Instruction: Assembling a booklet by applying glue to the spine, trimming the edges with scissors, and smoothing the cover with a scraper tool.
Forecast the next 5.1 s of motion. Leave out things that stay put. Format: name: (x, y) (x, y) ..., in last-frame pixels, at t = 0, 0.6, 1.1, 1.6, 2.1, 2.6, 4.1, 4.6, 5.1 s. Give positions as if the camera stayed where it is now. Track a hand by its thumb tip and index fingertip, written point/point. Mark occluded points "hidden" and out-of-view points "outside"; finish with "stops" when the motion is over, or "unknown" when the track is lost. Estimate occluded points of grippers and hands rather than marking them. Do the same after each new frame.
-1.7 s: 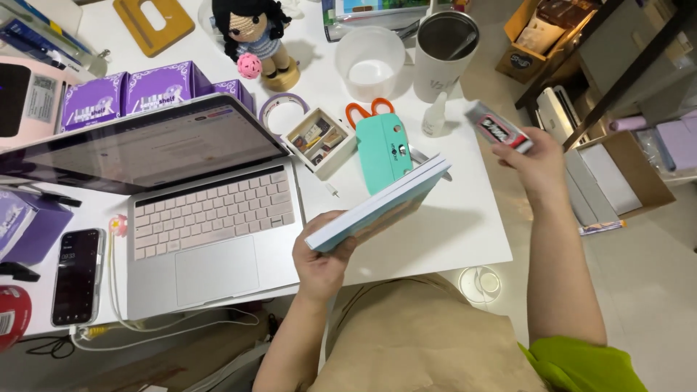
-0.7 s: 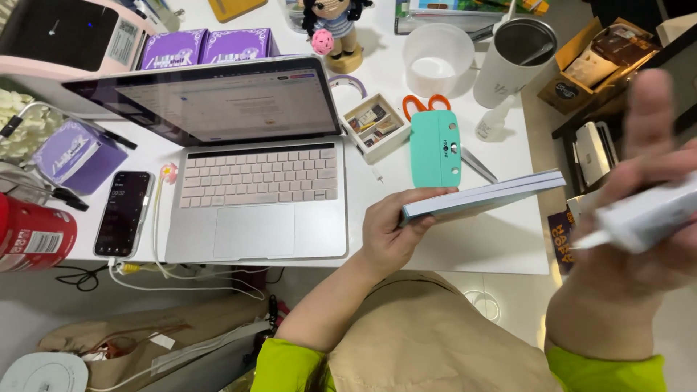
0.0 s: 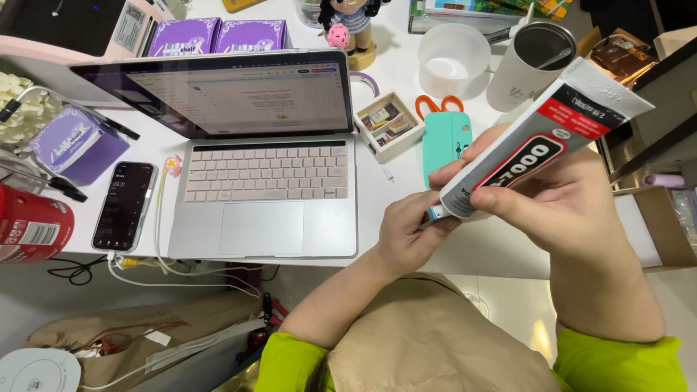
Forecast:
Stardew Valley booklet: (438, 215) (435, 215) (433, 214) (433, 214) (433, 215) (433, 215) (434, 212) (474, 203) (434, 211)
B-7000 glue tube: (534, 147) (523, 151) (520, 150) (520, 148) (521, 149) (522, 152) (533, 144) (557, 119) (532, 140)
left hand: (452, 218)/(456, 209) (453, 215)/(448, 216) (453, 214)/(444, 219) (453, 216)/(452, 209) (453, 216)/(449, 215) (452, 215)/(447, 215) (453, 216)/(450, 210) (455, 218)/(453, 194) (454, 216)/(451, 201)
right hand: (476, 194)/(470, 160) (467, 194)/(461, 169) (463, 192)/(459, 169) (461, 186)/(457, 163) (461, 191)/(458, 167) (463, 196)/(460, 169) (468, 186)/(467, 158) (485, 160)/(488, 122) (465, 184)/(468, 154)

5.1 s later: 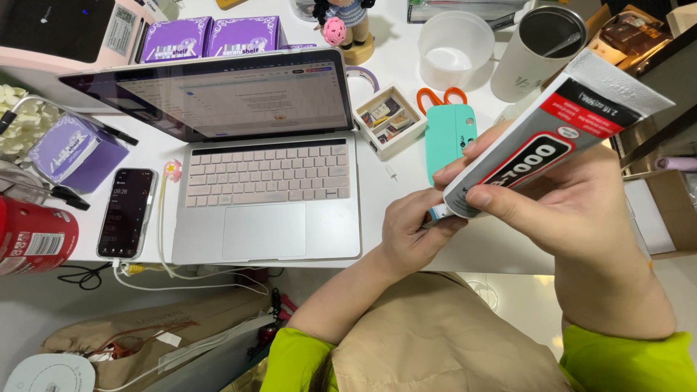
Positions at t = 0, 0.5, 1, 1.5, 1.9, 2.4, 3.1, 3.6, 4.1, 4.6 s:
Stardew Valley booklet: (438, 213) (437, 214) (441, 214) (436, 214) (436, 215) (437, 215) (436, 215) (478, 202) (487, 190) (593, 228)
B-7000 glue tube: (541, 143) (533, 149) (541, 142) (539, 147) (534, 150) (534, 149) (533, 148) (596, 104) outside outside
left hand: (459, 218)/(456, 202) (458, 217)/(457, 212) (460, 218)/(450, 212) (458, 217)/(455, 211) (458, 217)/(454, 211) (458, 217)/(454, 214) (457, 218)/(451, 210) (459, 217)/(458, 193) (456, 198)/(452, 196) (574, 218)/(531, 168)
right hand: (469, 191)/(472, 158) (460, 197)/(464, 165) (464, 187)/(468, 155) (462, 196)/(466, 165) (459, 193)/(464, 163) (457, 193)/(461, 163) (457, 189)/(460, 162) (517, 154)/(503, 98) outside outside/(692, 268)

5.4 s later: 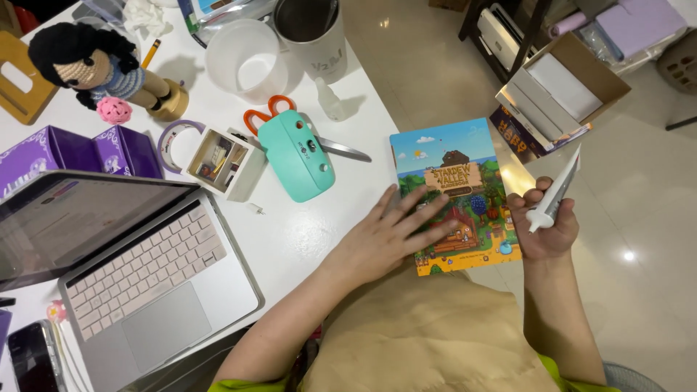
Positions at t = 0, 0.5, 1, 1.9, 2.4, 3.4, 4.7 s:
Stardew Valley booklet: (455, 197) (576, 198) (540, 203) (451, 237) stops
B-7000 glue tube: (555, 193) (624, 227) outside (531, 206) (531, 205) (533, 204) (540, 203)
left hand: (406, 259)/(452, 220) (508, 232)/(560, 225) (491, 223)/(506, 199) (464, 242)/(475, 218) (465, 241)/(473, 231) stops
right hand: (571, 202)/(544, 185) outside outside (479, 222)/(475, 200) (478, 222)/(474, 199) (480, 221)/(479, 199) (484, 218)/(481, 197)

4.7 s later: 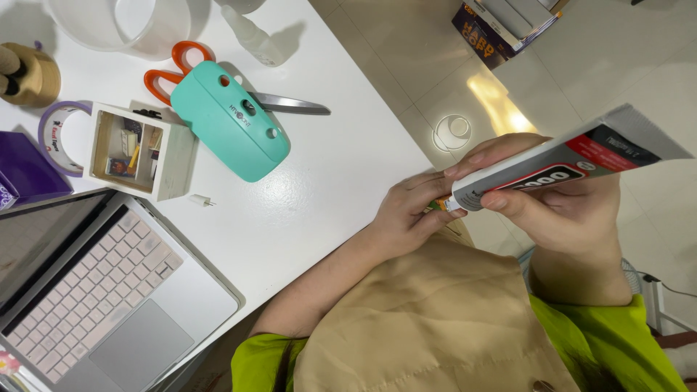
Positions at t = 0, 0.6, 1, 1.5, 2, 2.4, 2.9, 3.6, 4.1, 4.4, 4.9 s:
Stardew Valley booklet: (443, 205) (443, 205) (444, 204) (494, 187) (494, 167) (625, 195) (501, 180) (364, 196) (358, 170) (364, 175) (364, 175)
B-7000 glue tube: (561, 166) (564, 169) (562, 166) (662, 121) outside outside (656, 51) (525, 23) (506, 11) (529, 5) (569, 28)
left hand: (460, 208)/(468, 188) (458, 205)/(471, 179) (461, 208)/(467, 189) (461, 208)/(479, 179) (462, 194)/(471, 168) (538, 241)/(572, 202) (526, 265)/(556, 259) (431, 205)/(432, 184) (437, 187)/(421, 144) (321, 83)/(278, 101) outside
right hand: (487, 195)/(479, 163) (491, 202)/(483, 173) (489, 193)/(481, 163) (678, 135)/(630, 99) outside outside (655, 56)/(612, 38) (523, 21)/(487, 19) (502, 12)/(464, 10) outside/(523, 31) (582, 30)/(563, 61)

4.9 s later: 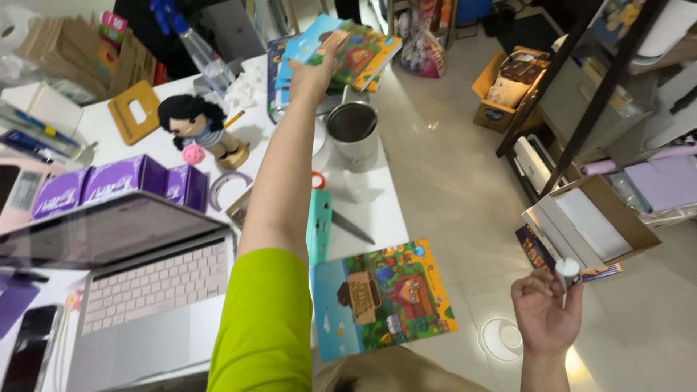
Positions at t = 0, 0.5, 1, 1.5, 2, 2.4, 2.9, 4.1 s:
B-7000 glue tube: (570, 274) (569, 271) (564, 282) (570, 320) outside outside outside outside
Stardew Valley booklet: (340, 50) (330, 56) (304, 58) (248, 167) outside outside outside outside
left hand: (333, 47)/(287, 62) (316, 71)/(289, 75) (275, 55)/(259, 54) (204, 95)/(210, 79) outside outside outside outside
right hand: (581, 280)/(563, 296) (581, 276)/(564, 292) (573, 289)/(557, 296) (582, 329)/(564, 309) outside outside outside outside

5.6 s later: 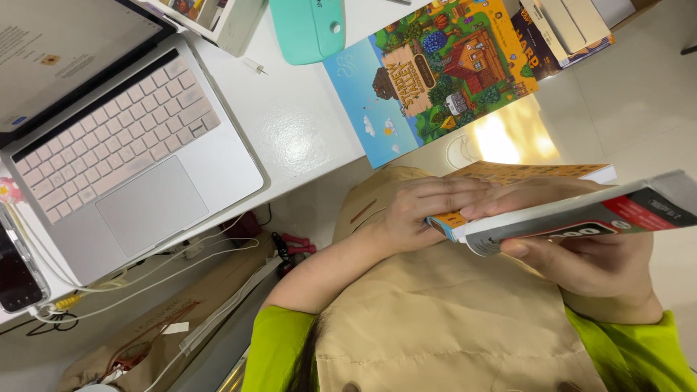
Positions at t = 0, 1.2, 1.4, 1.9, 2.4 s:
B-7000 glue tube: (577, 218) (579, 216) (580, 218) (583, 212) (661, 200)
Stardew Valley booklet: (517, 185) (518, 183) (520, 182) (521, 181) (498, 202)
left hand: (462, 221)/(484, 202) (464, 220)/(484, 202) (466, 221)/(486, 202) (467, 220)/(485, 201) (481, 218)/(497, 190)
right hand: (507, 243)/(486, 215) (508, 240)/(488, 211) (511, 240)/(488, 215) (513, 234)/(494, 203) (666, 215)/(612, 176)

